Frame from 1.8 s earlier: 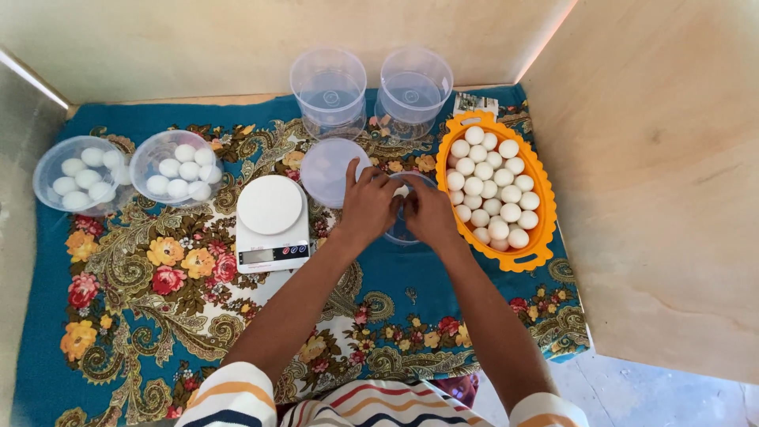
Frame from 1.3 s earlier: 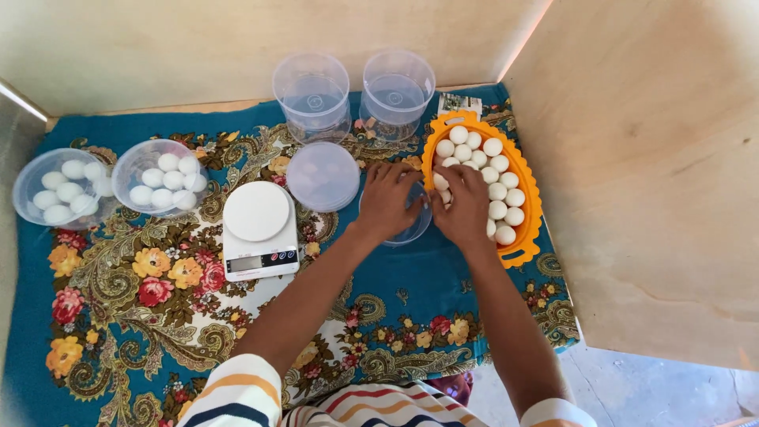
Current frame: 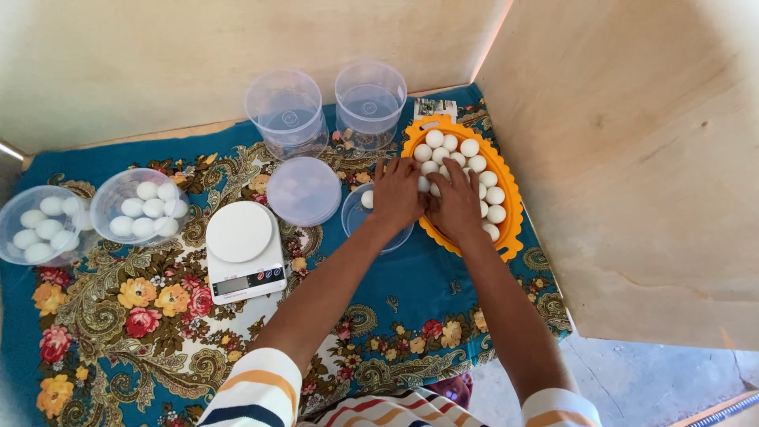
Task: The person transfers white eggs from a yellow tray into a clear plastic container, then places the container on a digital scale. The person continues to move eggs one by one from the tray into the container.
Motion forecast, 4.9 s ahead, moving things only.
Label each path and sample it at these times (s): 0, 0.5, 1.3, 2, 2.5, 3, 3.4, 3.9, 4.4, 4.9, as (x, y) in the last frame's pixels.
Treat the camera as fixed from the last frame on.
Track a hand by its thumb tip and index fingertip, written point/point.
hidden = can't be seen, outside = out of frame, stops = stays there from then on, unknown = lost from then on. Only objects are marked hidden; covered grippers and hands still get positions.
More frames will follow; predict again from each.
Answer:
white egg: (423, 184) (424, 185) (424, 184) (421, 183) (407, 186) (384, 200) (369, 209) (364, 215) stops
left hand: (422, 189)/(419, 175) (426, 187)/(420, 177) (420, 192)/(421, 173) (418, 191)/(418, 174) (400, 197)/(403, 175) (374, 211)/(375, 192) (361, 218)/(361, 202) (353, 222)/(354, 209) stops
right hand: (429, 202)/(429, 176) (428, 201)/(428, 177) (431, 196)/(428, 175) (428, 194)/(426, 175) (410, 198)/(410, 176) (385, 214)/(384, 191) (371, 223)/(368, 203) (369, 228)/(363, 207) stops

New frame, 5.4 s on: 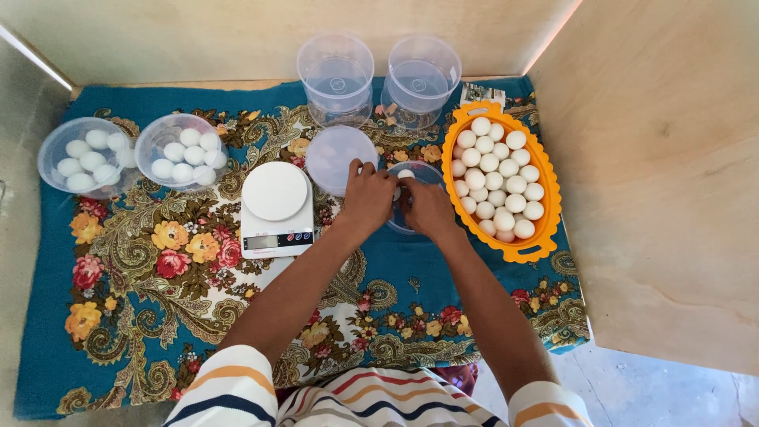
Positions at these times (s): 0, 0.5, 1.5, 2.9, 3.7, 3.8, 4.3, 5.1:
left hand: (389, 189)/(392, 185) (395, 181)/(394, 183) (445, 182)/(448, 171) (478, 178)/(484, 168) (475, 182)/(482, 167) (476, 181)/(483, 165) (475, 182)/(485, 162) (446, 183)/(462, 161)
right hand: (407, 203)/(400, 183) (405, 199)/(400, 180) (457, 192)/(455, 169) (485, 197)/(490, 165) (482, 196)/(488, 164) (484, 195)/(489, 161) (490, 191)/(493, 158) (463, 186)/(471, 163)

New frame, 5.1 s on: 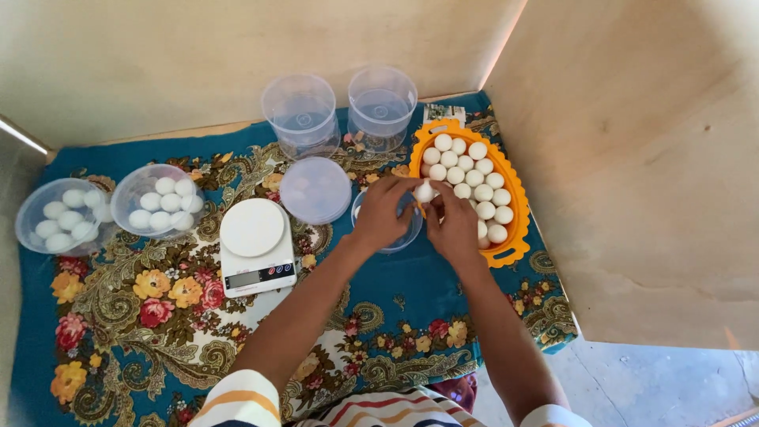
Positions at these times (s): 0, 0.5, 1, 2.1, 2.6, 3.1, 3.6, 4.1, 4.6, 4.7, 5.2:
white egg: (423, 192) (389, 209) (373, 220) hidden hidden hidden hidden hidden hidden hidden (370, 229)
left hand: (411, 203)/(422, 181) (378, 215)/(383, 201) (362, 225)/(366, 212) (362, 233)/(359, 232) (362, 234)/(358, 229) (360, 233)/(358, 227) (359, 234)/(360, 229) (362, 224)/(364, 215) (400, 221)/(408, 201) (413, 222)/(419, 203) (462, 231)/(466, 212)
right hand: (428, 204)/(432, 182) (392, 220)/(391, 200) (378, 228)/(372, 210) (371, 240)/(371, 227) (371, 239)/(371, 229) (376, 243)/(372, 233) (381, 240)/(372, 230) (386, 227)/(375, 217) (422, 224)/(414, 208) (429, 224)/(424, 209) (474, 230)/(473, 212)

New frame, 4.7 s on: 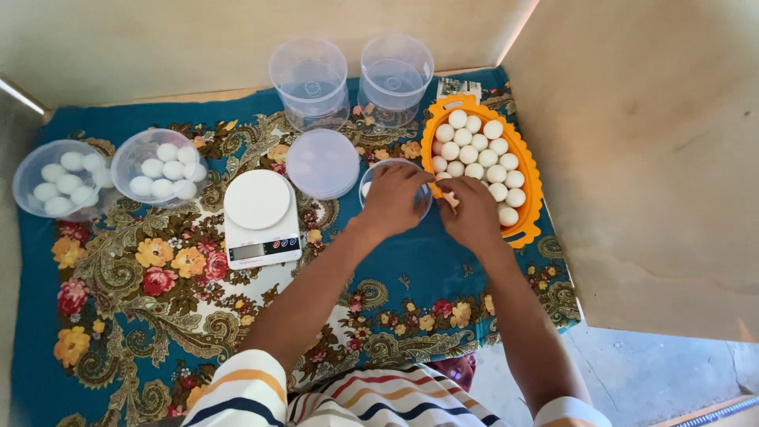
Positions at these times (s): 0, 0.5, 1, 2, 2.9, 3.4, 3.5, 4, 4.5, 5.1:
white egg: (487, 211) (487, 211) (487, 211) (495, 209) (481, 205) (441, 201) (432, 202) (403, 202) (398, 206) (394, 211)
left hand: (425, 200)/(431, 181) (474, 211)/(480, 191) (486, 215)/(493, 198) (489, 211)/(497, 196) (475, 209)/(484, 194) (431, 207)/(440, 191) (422, 205)/(430, 191) (392, 207)/(396, 196) (387, 213)/(387, 203) (385, 218)/(385, 209)
right hand: (441, 202)/(437, 186) (487, 211)/(488, 191) (503, 222)/(506, 198) (503, 217)/(503, 196) (490, 216)/(490, 195) (444, 211)/(449, 192) (434, 213)/(440, 190) (406, 209)/(404, 191) (402, 215)/(398, 197) (399, 221)/(403, 208)

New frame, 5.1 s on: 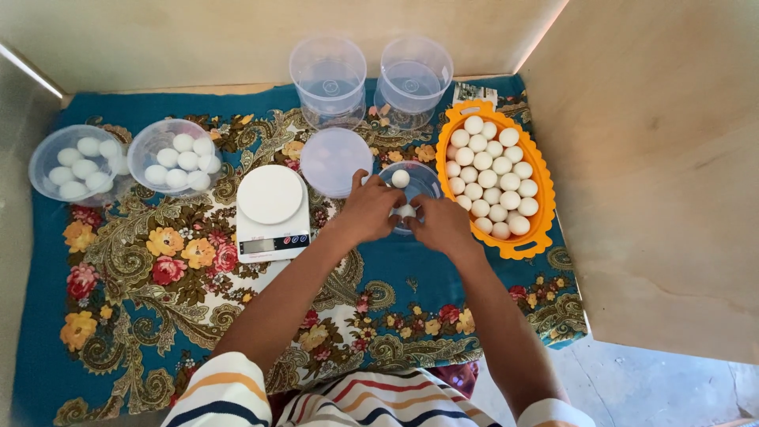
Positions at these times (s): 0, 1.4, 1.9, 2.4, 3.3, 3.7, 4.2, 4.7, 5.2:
left hand: (397, 217)/(397, 208) (392, 215)/(391, 208) (393, 217)/(393, 211) (393, 214)/(395, 209) (416, 195)/(422, 196) (443, 203)/(450, 192) (483, 212)/(498, 193) (493, 218)/(507, 193) (503, 216)/(517, 190)
right hand: (411, 221)/(416, 208) (404, 224)/(409, 214) (403, 225)/(411, 218) (404, 222)/(411, 214) (432, 206)/(425, 198) (456, 204)/(448, 196) (497, 205)/(488, 197) (524, 215)/(518, 199) (526, 217)/(533, 196)

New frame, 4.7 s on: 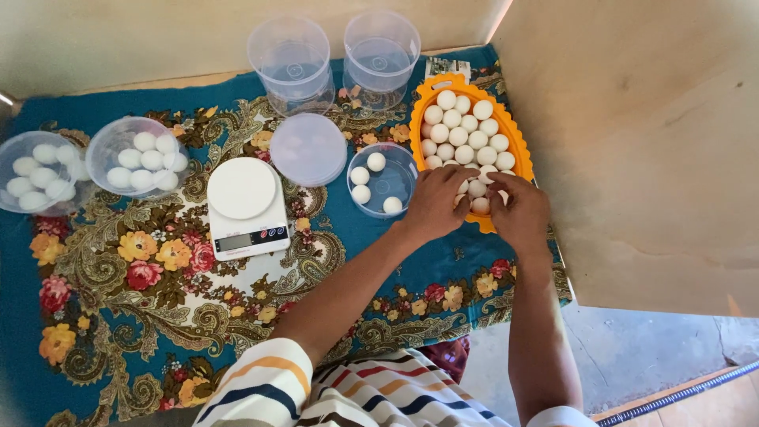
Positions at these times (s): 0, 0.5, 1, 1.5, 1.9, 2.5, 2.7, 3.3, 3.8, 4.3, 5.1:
white egg: (487, 173) (487, 173) (490, 173) (489, 174) (488, 174) (486, 177) (485, 175) (452, 172) (406, 175) (382, 179) (378, 182)
left hand: (466, 199)/(477, 173) (477, 196)/(489, 169) (475, 198)/(489, 164) (473, 200)/(486, 168) (476, 193)/(485, 167) (474, 193)/(487, 167) (473, 192)/(487, 165) (443, 184)/(454, 160) (401, 185)/(406, 165) (371, 189)/(375, 172) (368, 191)/(372, 177)
right hand: (496, 193)/(489, 178) (500, 196)/(505, 173) (490, 186)/(495, 167) (491, 184)/(495, 170) (490, 184)/(496, 171) (487, 186)/(494, 173) (487, 185)/(494, 170) (452, 181)/(460, 166) (408, 185)/(411, 165) (385, 191)/(383, 172) (384, 195)/(382, 174)

